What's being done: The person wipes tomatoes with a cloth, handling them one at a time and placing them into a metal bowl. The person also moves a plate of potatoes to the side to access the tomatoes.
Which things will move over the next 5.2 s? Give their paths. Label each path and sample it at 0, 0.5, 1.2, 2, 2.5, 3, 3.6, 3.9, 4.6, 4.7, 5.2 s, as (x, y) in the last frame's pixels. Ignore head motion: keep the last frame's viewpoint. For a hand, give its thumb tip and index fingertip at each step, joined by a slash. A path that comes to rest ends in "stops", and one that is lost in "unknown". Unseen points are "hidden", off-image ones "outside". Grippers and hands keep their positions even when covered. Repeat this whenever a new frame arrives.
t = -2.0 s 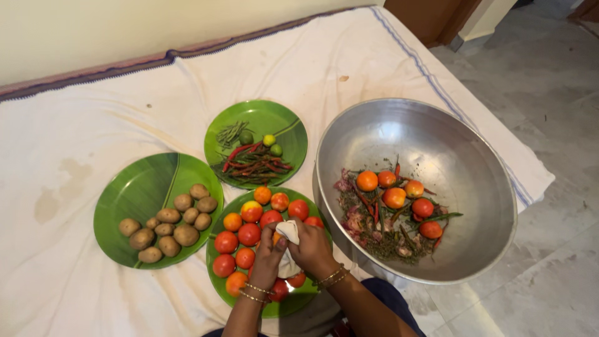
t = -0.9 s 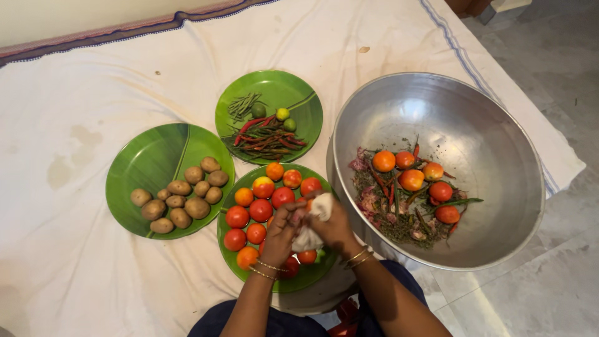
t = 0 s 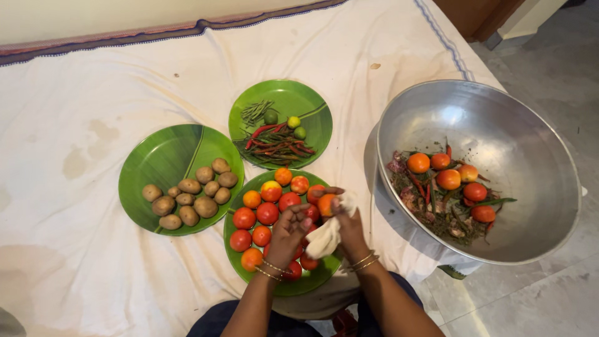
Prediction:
white wiping cloth: (328, 234) (322, 234) (320, 239) (336, 229) (310, 234) (325, 240) (323, 233) (324, 240) (375, 211) (375, 212) (331, 228)
orange tomato: (328, 204) (311, 216) (316, 214) (321, 228) (299, 225) (317, 226) (310, 224) (317, 218) (294, 211) (295, 208) (320, 221)
left hand: (308, 221)/(308, 208) (314, 223)/(314, 207) (303, 214)/(317, 218) (310, 221)/(320, 227) (288, 204)/(298, 208) (311, 218)/(318, 216) (297, 209)/(306, 213) (316, 219)/(318, 210) (272, 204)/(306, 206) (274, 204)/(308, 206) (320, 223)/(318, 221)
right hand: (336, 197)/(327, 189) (323, 210)/(323, 207) (321, 207)/(315, 200) (334, 204)/(335, 203) (288, 241)/(304, 215) (324, 211)/(324, 214) (295, 238)/(311, 212) (320, 218)/(323, 211) (393, 188)/(370, 178) (393, 189)/(368, 179) (317, 223)/(319, 202)

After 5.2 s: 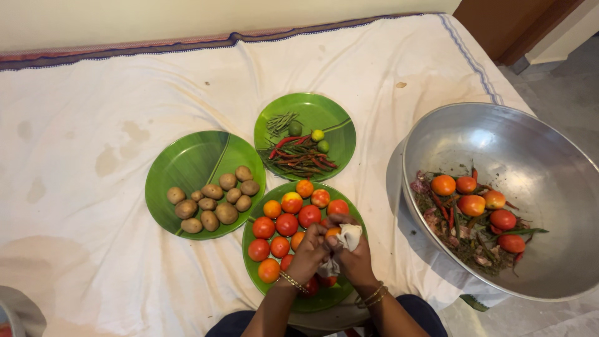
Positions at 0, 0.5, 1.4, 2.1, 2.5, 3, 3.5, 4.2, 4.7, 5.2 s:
white wiping cloth: (344, 243) (370, 251) (367, 227) (416, 219) (342, 258) (331, 260) (327, 255) (333, 259) (328, 257) (397, 223)
orange tomato: (333, 235) (346, 258) (350, 260) (393, 208) hidden hidden hidden hidden hidden (338, 266)
left hand: (332, 237)/(330, 235) (339, 255)/(341, 250) (358, 271)/(352, 254) (329, 233)/(323, 223) (330, 268)/(330, 235) (333, 261)/(319, 237) (323, 250)/(310, 230) (322, 256)/(316, 229) (321, 254)/(325, 233) (326, 246)/(324, 232)
right hand: (330, 237)/(334, 215) (345, 243)/(351, 237) (355, 225)/(351, 228) (383, 225)/(396, 200) (346, 271)/(344, 241) (338, 271)/(343, 252) (340, 261)/(339, 251) (339, 275)/(346, 256) (340, 264)/(339, 254) (386, 231)/(407, 223)

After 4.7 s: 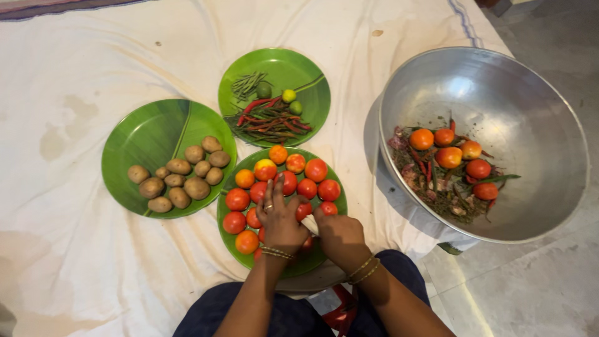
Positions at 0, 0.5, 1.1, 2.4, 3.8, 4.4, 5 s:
white wiping cloth: (310, 225) (376, 184) (411, 133) (318, 230) (318, 230) (322, 229) (310, 227)
orange-red tomato: (421, 139) (421, 139) hidden (311, 204) (310, 205) (313, 205) (303, 200)
left hand: (302, 223)/(305, 201) (307, 213)/(303, 200) (298, 208)/(297, 196) (319, 218)/(311, 199) (304, 200)/(294, 204) (310, 206)/(309, 196) (293, 198)/(291, 191)
right hand: (322, 230)/(320, 220) (365, 193)/(387, 183) (406, 143)/(420, 127) (322, 189)/(314, 193) (320, 189)/(309, 191) (330, 182)/(318, 189) (295, 218)/(297, 187)

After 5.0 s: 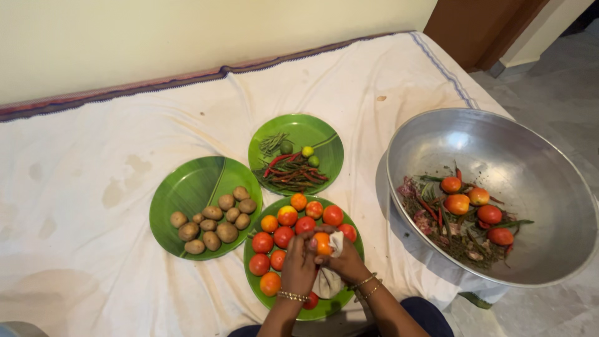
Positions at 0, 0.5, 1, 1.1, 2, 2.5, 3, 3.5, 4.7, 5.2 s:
white wiping cloth: (329, 270) (332, 272) (333, 274) (334, 274) (335, 265) (343, 274) (339, 268) (338, 271) (344, 263) (295, 260)
orange-red tomato: (322, 243) (325, 242) (325, 245) (325, 244) (326, 240) (337, 249) (332, 244) (337, 242) (329, 272) hidden
left hand: (313, 241)/(311, 235) (329, 252)/(317, 238) (328, 255)/(318, 240) (329, 255)/(318, 240) (331, 258)/(318, 233) (341, 270)/(328, 238) (332, 263)/(324, 233) (336, 261)/(329, 232) (335, 261)/(331, 264) (307, 244)/(313, 245)
right hand: (315, 260)/(317, 232) (338, 242)/(323, 234) (342, 237)/(321, 234) (343, 236)/(323, 234) (337, 238)/(324, 226) (351, 224)/(340, 235) (349, 231)/(333, 227) (352, 223)/(335, 229) (336, 231)/(339, 232) (290, 276)/(295, 245)

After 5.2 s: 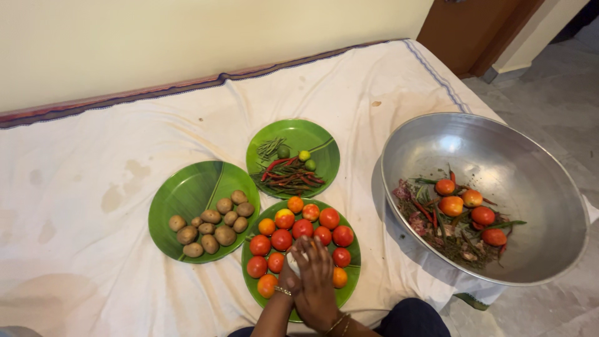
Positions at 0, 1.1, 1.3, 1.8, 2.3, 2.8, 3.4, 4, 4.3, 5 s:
white wiping cloth: (295, 261) (314, 264) (322, 283) (340, 278) (326, 282) hidden hidden outside outside outside
orange-red tomato: hidden hidden (318, 269) (331, 277) (323, 273) hidden hidden hidden hidden hidden
left hand: (307, 247)/(313, 248) (305, 250)/(318, 247) (312, 249)/(322, 260) (334, 287)/(344, 262) (320, 255)/(332, 260) (305, 272)/(318, 262) (301, 312)/(319, 314) (291, 304)/(310, 303) (287, 302)/(310, 294) (261, 309)/(279, 292)
right hand: (290, 276)/(295, 246) (304, 265)/(305, 251) (316, 255)/(318, 255) (343, 243)/(335, 261) (323, 258)/(324, 254) (281, 330)/(282, 310) outside outside outside outside

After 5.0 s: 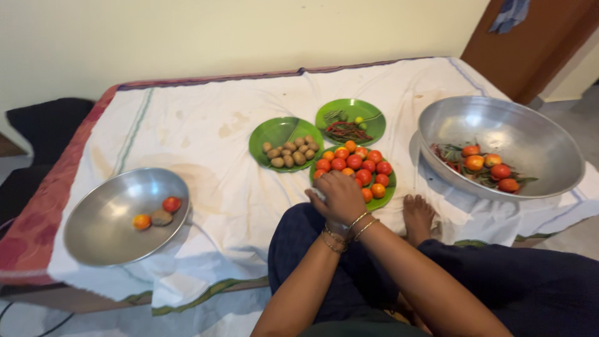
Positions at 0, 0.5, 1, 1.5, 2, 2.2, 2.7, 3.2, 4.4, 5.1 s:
white wiping cloth: (318, 195) (294, 215) (293, 216) (335, 208) (372, 194) (369, 195) (360, 197) (390, 182) (400, 181) (400, 181)
orange-red tomato: hidden hidden hidden hidden hidden (364, 210) (352, 207) (390, 166) (403, 170) (401, 170)
left hand: (330, 188)/(344, 177) (317, 202)/(344, 196) (309, 209)/(334, 193) (325, 211)/(331, 204) (353, 195)/(364, 211) (358, 197)/(367, 201) (340, 196)/(354, 206) (315, 194)/(313, 190) (292, 175)/(284, 170) (278, 168)/(276, 167)
right hand: (309, 195)/(319, 190) (281, 209)/(301, 211) (273, 217)/(290, 213) (336, 220)/(332, 196) (365, 185)/(366, 183) (362, 186)/(362, 190) (347, 206)/(355, 190) (389, 160)/(391, 159) (409, 160)/(412, 165) (406, 160)/(408, 165)

